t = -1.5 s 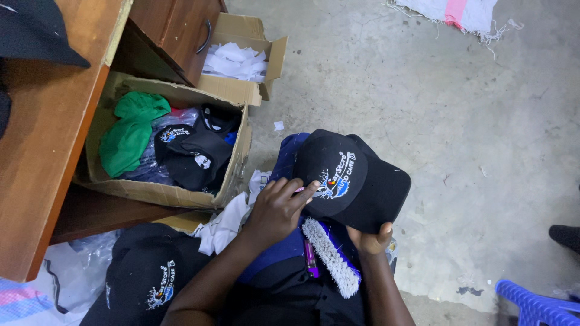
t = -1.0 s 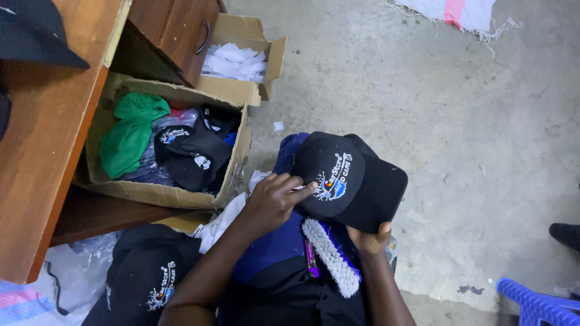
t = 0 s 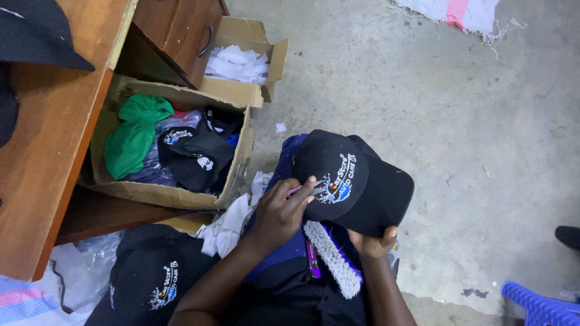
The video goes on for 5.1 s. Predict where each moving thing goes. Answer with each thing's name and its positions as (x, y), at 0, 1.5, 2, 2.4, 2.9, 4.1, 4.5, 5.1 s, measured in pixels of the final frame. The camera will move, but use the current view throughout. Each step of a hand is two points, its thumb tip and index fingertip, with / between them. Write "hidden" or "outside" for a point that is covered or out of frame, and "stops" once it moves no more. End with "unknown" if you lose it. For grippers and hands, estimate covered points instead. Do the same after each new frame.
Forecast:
black cap with embroidered logo: (350, 181) (352, 186) (351, 186) (349, 186) (346, 181) (189, 154) stops
black cap with embroidered logo: (362, 145) (362, 145) (362, 145) (362, 145) (362, 145) (362, 145) (350, 176) (340, 162)
left hand: (311, 203)/(317, 185) (309, 205)/(317, 188) (311, 204)/(319, 185) (305, 198)/(316, 185) (312, 204)/(316, 186) (239, 173)/(225, 156) (334, 228)/(344, 207) (297, 187)/(305, 175)
right hand: (397, 230)/(372, 208) (391, 236)/(366, 220) (384, 236)/(360, 222) (402, 241)/(372, 217) (373, 242)/(348, 217) (329, 236)/(332, 209) (337, 223)/(339, 207) (341, 224)/(361, 186)

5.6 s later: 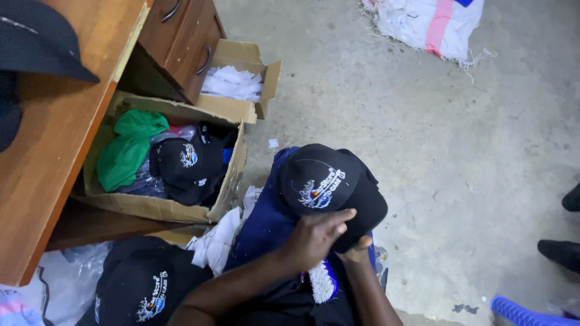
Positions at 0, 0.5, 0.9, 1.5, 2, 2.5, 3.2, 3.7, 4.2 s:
pink thread snips: hidden hidden (299, 212) (301, 208) (301, 208) (304, 207) (305, 202) stops
left hand: (346, 234)/(354, 217) (284, 180)/(276, 163) (297, 226)/(302, 207) (303, 222)/(305, 203) (303, 221)/(304, 203) (304, 220)/(309, 205) (302, 216)/(307, 200) (307, 215)/(310, 199) (308, 214)/(311, 198)
right hand: (367, 244)/(343, 214) (376, 222)/(356, 199) (380, 219)/(361, 197) (385, 221)/(364, 199) (389, 222)/(365, 200) (392, 219)/(365, 197) (394, 222)/(368, 201) stops

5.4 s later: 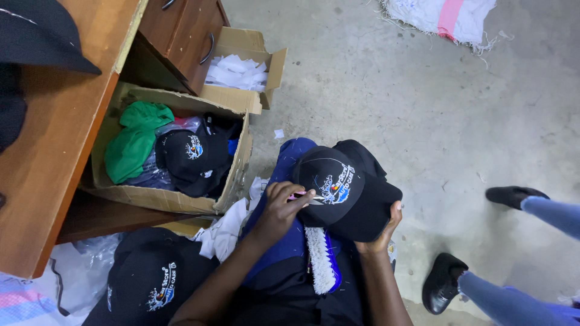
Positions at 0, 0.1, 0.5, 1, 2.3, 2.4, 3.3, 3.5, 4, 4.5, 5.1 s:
black cap with embroidered logo: (344, 191) (344, 190) (338, 194) (334, 182) (346, 190) stops
left hand: (307, 209)/(314, 200) (304, 207)/(313, 202) (306, 204)/(311, 189) (304, 186)/(303, 171) (313, 212)/(321, 203) (313, 212)/(321, 204) (314, 209)/(322, 205) (314, 210)/(322, 205) stops
right hand: (400, 204)/(363, 185) (399, 202)/(361, 185) (407, 195)/(359, 182) (324, 194)/(328, 191) (358, 208)/(360, 192) (359, 209)/(360, 193) (356, 210)/(359, 192) (356, 210)/(361, 192) stops

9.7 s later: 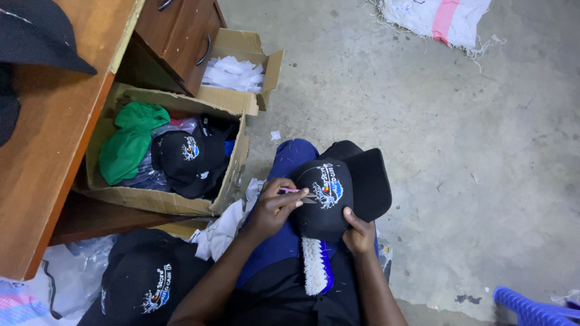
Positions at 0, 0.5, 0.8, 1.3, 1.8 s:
left hand: (302, 207)/(309, 197) (313, 210)/(320, 201) (308, 209)/(316, 199) stops

